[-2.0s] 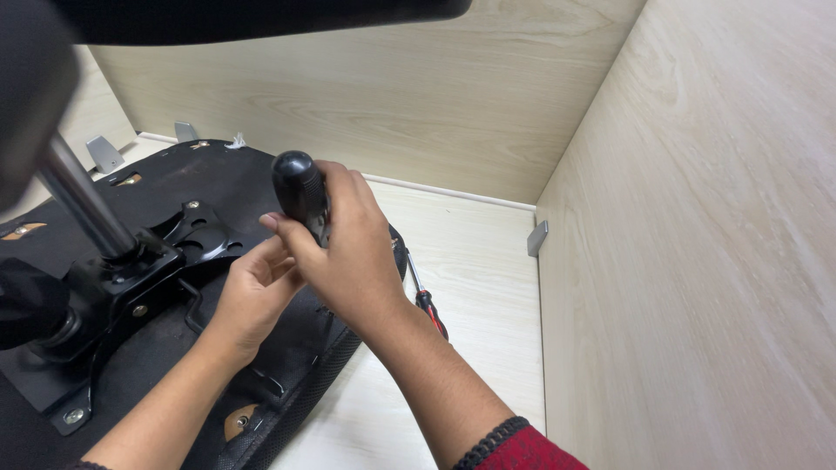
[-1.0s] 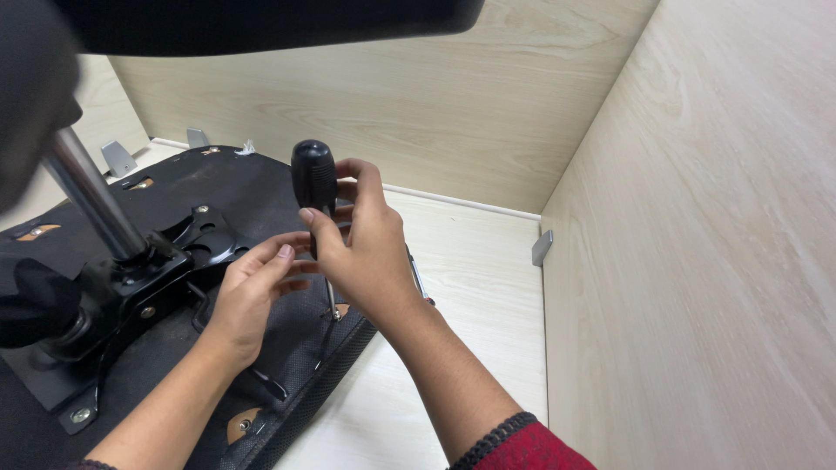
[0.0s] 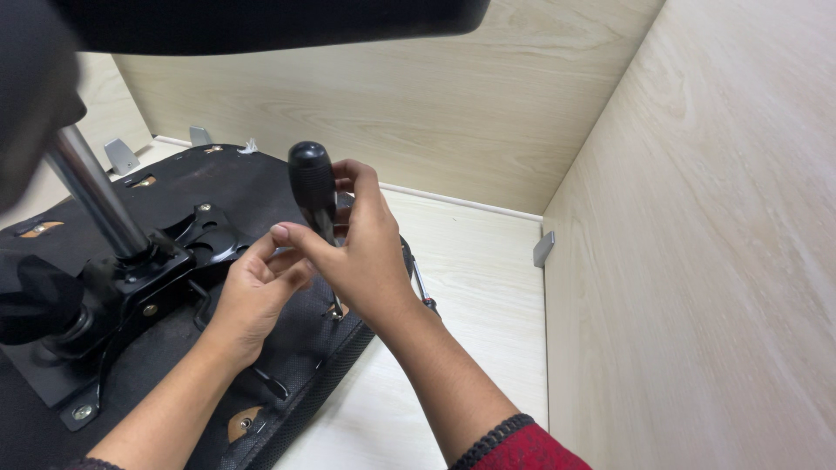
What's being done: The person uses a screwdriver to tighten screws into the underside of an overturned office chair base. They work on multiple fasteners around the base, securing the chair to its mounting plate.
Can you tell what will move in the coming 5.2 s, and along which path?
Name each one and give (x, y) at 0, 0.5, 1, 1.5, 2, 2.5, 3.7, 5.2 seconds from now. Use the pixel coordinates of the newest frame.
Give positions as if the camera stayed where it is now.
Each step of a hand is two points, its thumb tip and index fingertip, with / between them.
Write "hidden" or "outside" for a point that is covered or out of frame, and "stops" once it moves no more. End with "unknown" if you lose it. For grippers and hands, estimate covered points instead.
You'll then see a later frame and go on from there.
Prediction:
left hand: (312, 259)/(314, 242) (322, 259)/(329, 241) (324, 260)/(326, 242) (317, 254)/(320, 245) (319, 252)/(321, 246) (320, 254)/(321, 243) (331, 269)/(334, 257) (317, 253)/(334, 250)
right hand: (277, 223)/(330, 168) (307, 209)/(336, 161) (304, 211)/(352, 137) (294, 205)/(326, 139) (262, 205)/(305, 145) (300, 202)/(311, 136) (266, 201)/(306, 144) (302, 213)/(304, 135)

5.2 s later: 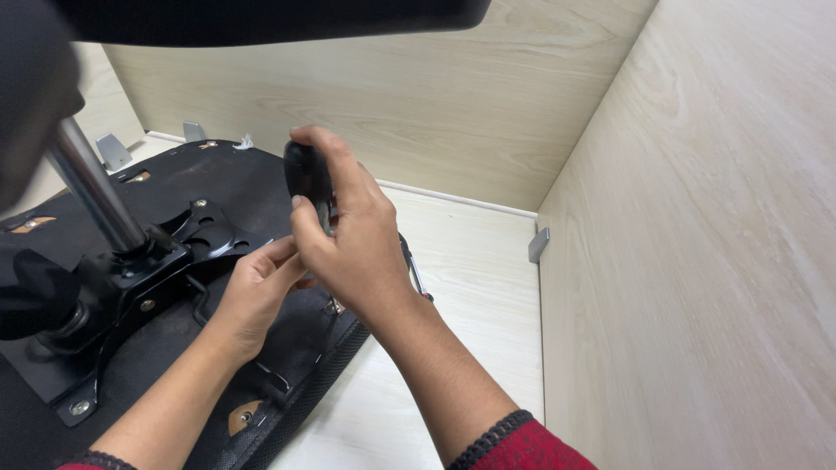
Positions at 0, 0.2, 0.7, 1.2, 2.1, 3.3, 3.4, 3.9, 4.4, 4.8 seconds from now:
black-handled screwdriver: (315, 198) (320, 204) (308, 201) (322, 202) (329, 210) (316, 196) (313, 194) (318, 201) (325, 207) (331, 204)
right hand: (300, 208)/(301, 130) (254, 210)/(304, 128) (291, 203)/(288, 129) (299, 199)/(302, 144) (273, 210)/(320, 142) (299, 202)/(313, 135) (304, 207)/(314, 130) (286, 210)/(301, 134) (283, 207)/(312, 136) (309, 201)/(318, 125)

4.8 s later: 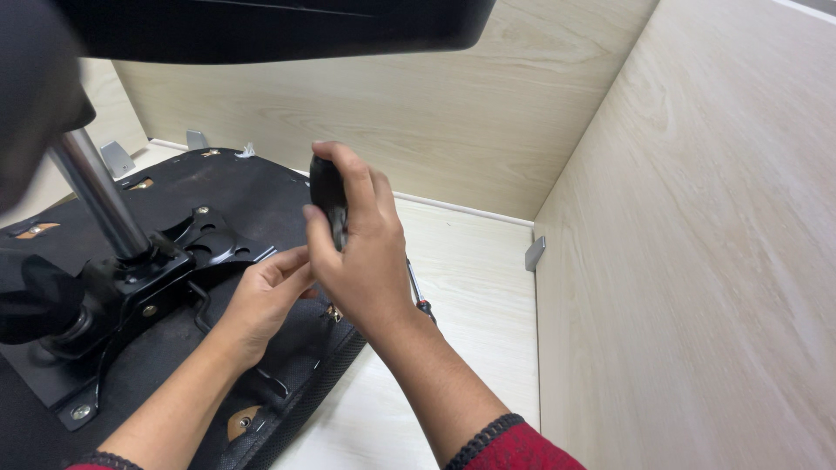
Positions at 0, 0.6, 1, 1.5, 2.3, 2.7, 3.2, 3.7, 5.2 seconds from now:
black-handled screwdriver: (332, 211) (322, 213) (324, 209) (321, 208) (313, 218) (321, 215) (321, 210) (320, 213) (308, 220)
left hand: (318, 262)/(333, 257) (314, 249)/(337, 262) (324, 257)/(335, 259) (318, 259)/(333, 245) (305, 249)/(337, 259) (321, 263)/(328, 244) (309, 250)/(337, 254) (303, 257)/(337, 256) (306, 258)/(341, 251)
right hand: (312, 208)/(321, 138) (275, 218)/(317, 147) (309, 208)/(325, 137) (301, 215)/(317, 143) (296, 225)/(310, 154) (259, 226)/(316, 144) (300, 214)/(332, 167) (287, 208)/(335, 171) (282, 229)/(328, 182)

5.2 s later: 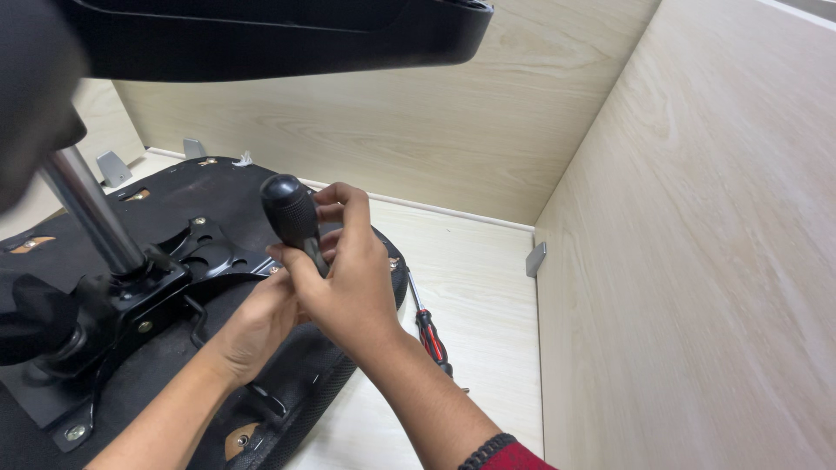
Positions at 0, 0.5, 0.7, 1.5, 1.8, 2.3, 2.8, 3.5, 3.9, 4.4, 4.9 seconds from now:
black-handled screwdriver: (302, 235) (315, 238) (311, 240) (315, 230) (309, 226) (311, 227) (310, 231) (322, 226) stops
left hand: (300, 274)/(337, 265) (317, 289)/(329, 282) (317, 281)/(331, 271) (315, 275)/(333, 260) (295, 247)/(327, 249) (316, 261)/(321, 246) (303, 248)/(314, 234) (310, 253)/(320, 220) (323, 262)/(310, 213) (325, 263)/(333, 229) (319, 256)/(329, 210)
right hand: (274, 247)/(321, 197) (263, 257)/(318, 199) (276, 246)/(321, 199) (277, 232)/(329, 189) (290, 246)/(322, 194) (269, 223)/(322, 183) (273, 232)/(316, 182) (300, 235)/(339, 179) (291, 238)/(335, 193) (281, 236)/(351, 183) (302, 245)/(329, 206)

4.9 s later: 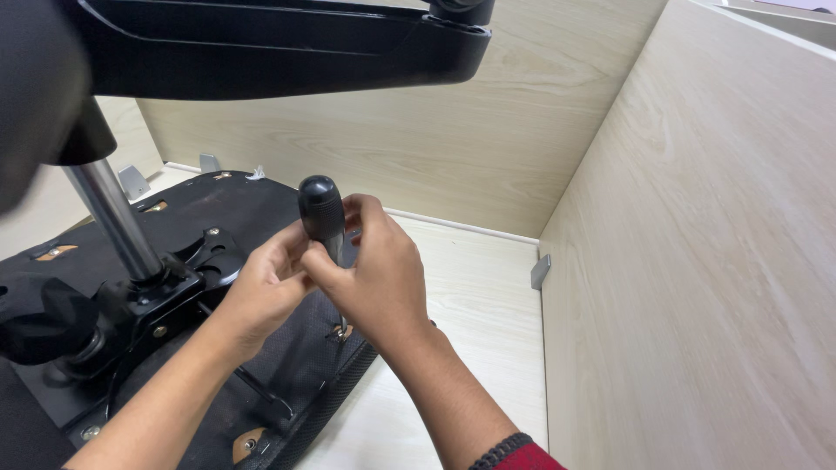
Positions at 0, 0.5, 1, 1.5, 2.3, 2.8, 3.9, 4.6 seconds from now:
black-handled screwdriver: (328, 235) (333, 234) (351, 238) (344, 232) (330, 234) (339, 240) (337, 238) (327, 238)
left hand: (329, 261)/(339, 220) (333, 272)/(331, 226) (335, 271)/(324, 206) (330, 274)/(338, 218) (328, 267)/(326, 230) (325, 273)/(336, 236) (335, 277)/(342, 252) (327, 271)/(330, 239)
right hand: (315, 250)/(340, 215) (305, 243)/(345, 211) (308, 248)/(353, 208) (318, 246)/(348, 219) (323, 255)/(336, 220) (296, 261)/(333, 237) (308, 245)/(355, 218) (308, 250)/(346, 229)

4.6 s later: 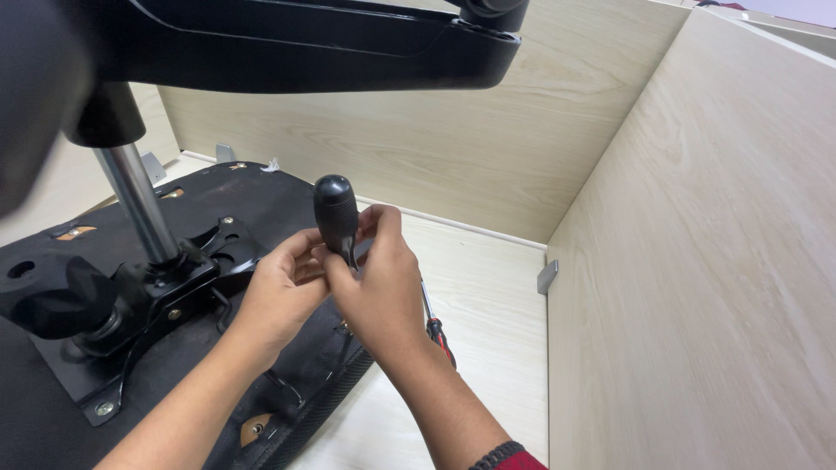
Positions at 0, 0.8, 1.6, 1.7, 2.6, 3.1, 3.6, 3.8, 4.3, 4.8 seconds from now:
black-handled screwdriver: (341, 236) (341, 231) (336, 226) (337, 225) (344, 222) (349, 227) (352, 228) (346, 225) (351, 233) (359, 224)
left hand: (339, 269)/(344, 237) (334, 266)/(344, 241) (339, 265)/(344, 248) (339, 268)/(348, 247) (339, 255)/(349, 237) (342, 266)/(354, 247) (339, 264)/(354, 249) (344, 270)/(352, 254) (343, 274)/(349, 267) (343, 260)/(354, 237)
right hand: (323, 248)/(361, 228) (322, 240)/(356, 212) (320, 237)/(352, 212) (326, 240)/(351, 213) (332, 230)/(348, 199) (317, 226)/(360, 207) (322, 238)/(364, 194) (329, 237)/(365, 204) (304, 235)/(357, 201) (344, 224)/(379, 193)

